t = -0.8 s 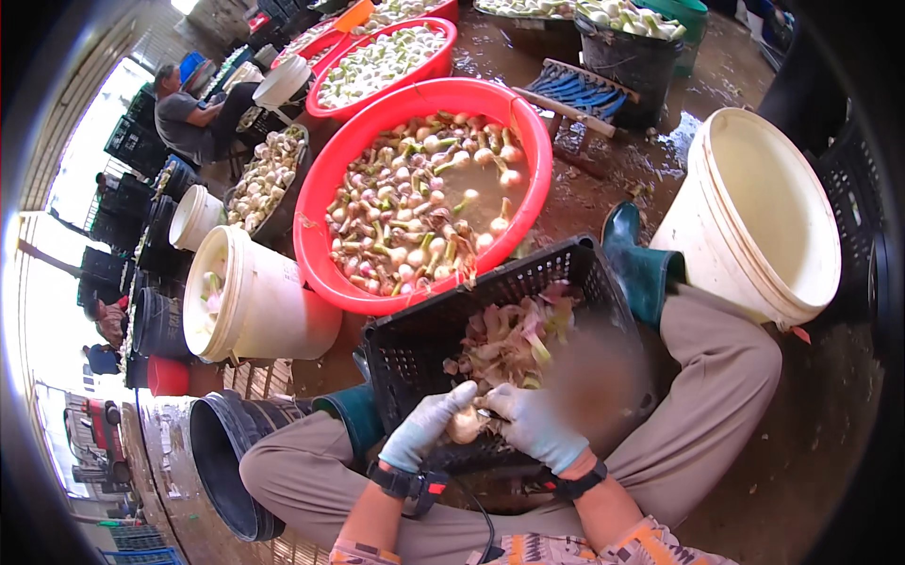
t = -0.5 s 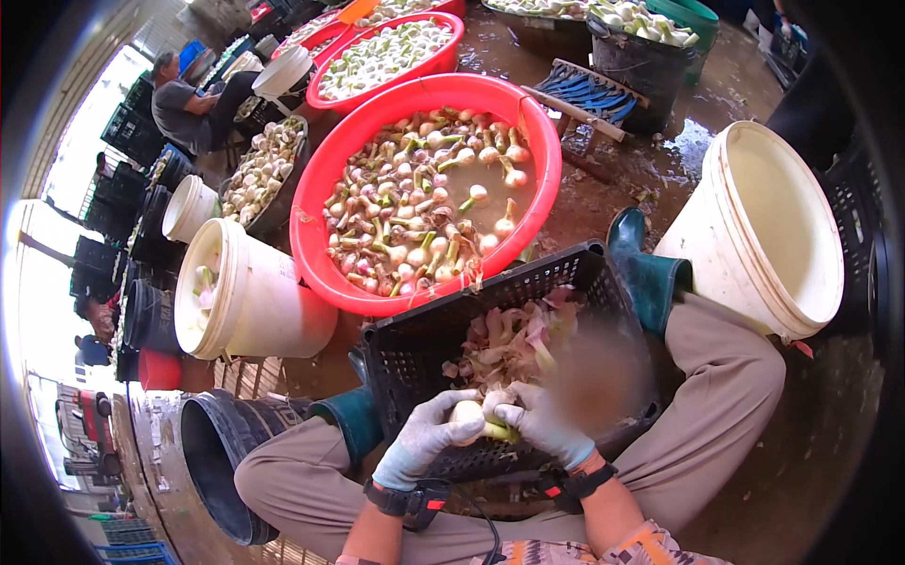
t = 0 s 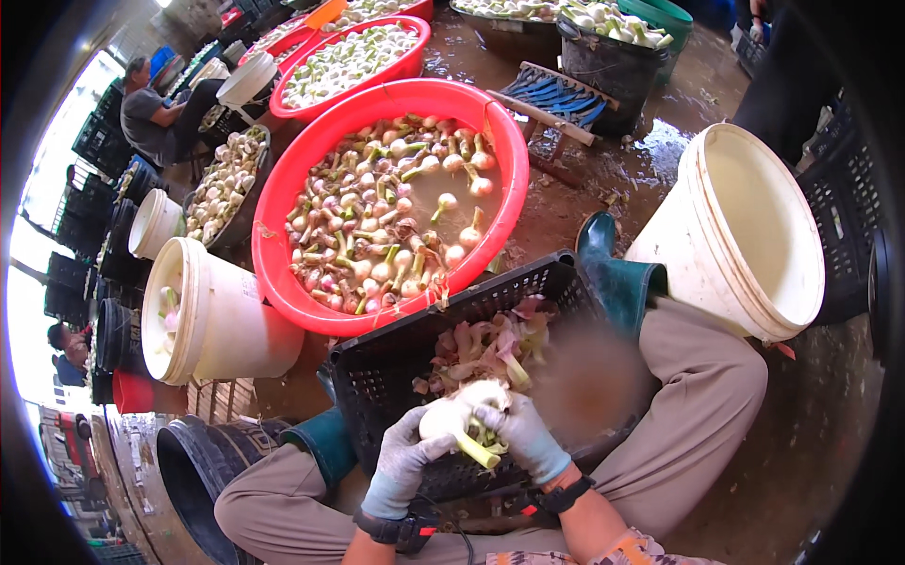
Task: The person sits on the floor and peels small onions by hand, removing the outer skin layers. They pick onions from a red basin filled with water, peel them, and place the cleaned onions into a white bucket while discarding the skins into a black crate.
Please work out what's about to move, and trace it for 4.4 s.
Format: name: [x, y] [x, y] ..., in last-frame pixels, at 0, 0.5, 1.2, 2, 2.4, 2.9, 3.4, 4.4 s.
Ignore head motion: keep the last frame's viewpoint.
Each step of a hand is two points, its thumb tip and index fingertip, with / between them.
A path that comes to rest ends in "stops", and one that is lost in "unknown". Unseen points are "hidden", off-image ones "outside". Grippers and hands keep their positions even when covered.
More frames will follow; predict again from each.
small onion with green stem: [450, 424] [426, 429] [453, 413] [406, 401] [395, 400] [443, 407] [181, 453] hidden
left hand: [448, 436]/[445, 408] [404, 432]/[406, 398] [451, 434]/[443, 412] [417, 425]/[427, 393] [394, 411]/[418, 393] [436, 428]/[463, 417] [183, 466]/[190, 439] [475, 198]/[478, 195]
right hand: [476, 410]/[467, 400] [465, 422]/[476, 395] [489, 407]/[489, 407] [457, 445]/[453, 425] [457, 510]/[450, 498] [467, 414]/[471, 402] [496, 382]/[491, 377] [492, 376]/[487, 385]

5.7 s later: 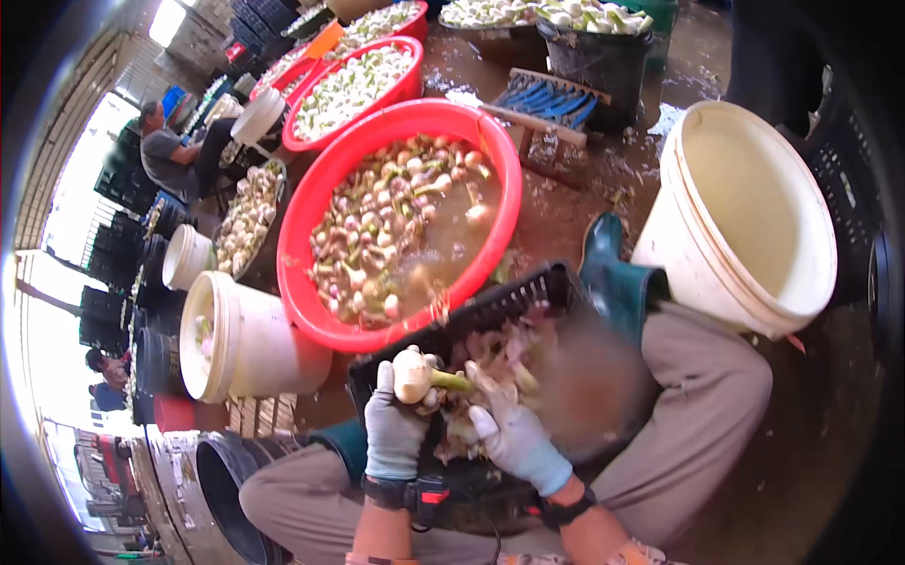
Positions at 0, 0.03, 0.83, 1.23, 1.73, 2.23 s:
small onion with green stem: [416, 377] [418, 389] [433, 446] [465, 445] [426, 437] [447, 432]
left hand: [374, 357]/[406, 346] [381, 377]/[415, 365] [398, 437]/[433, 425] [450, 445]/[453, 424] [398, 442]/[424, 411] [436, 445]/[432, 414]
right hand: [472, 414]/[472, 373] [468, 420]/[467, 376] [453, 456]/[461, 445] [478, 428]/[472, 419] [521, 414]/[529, 403] [468, 420]/[472, 416]

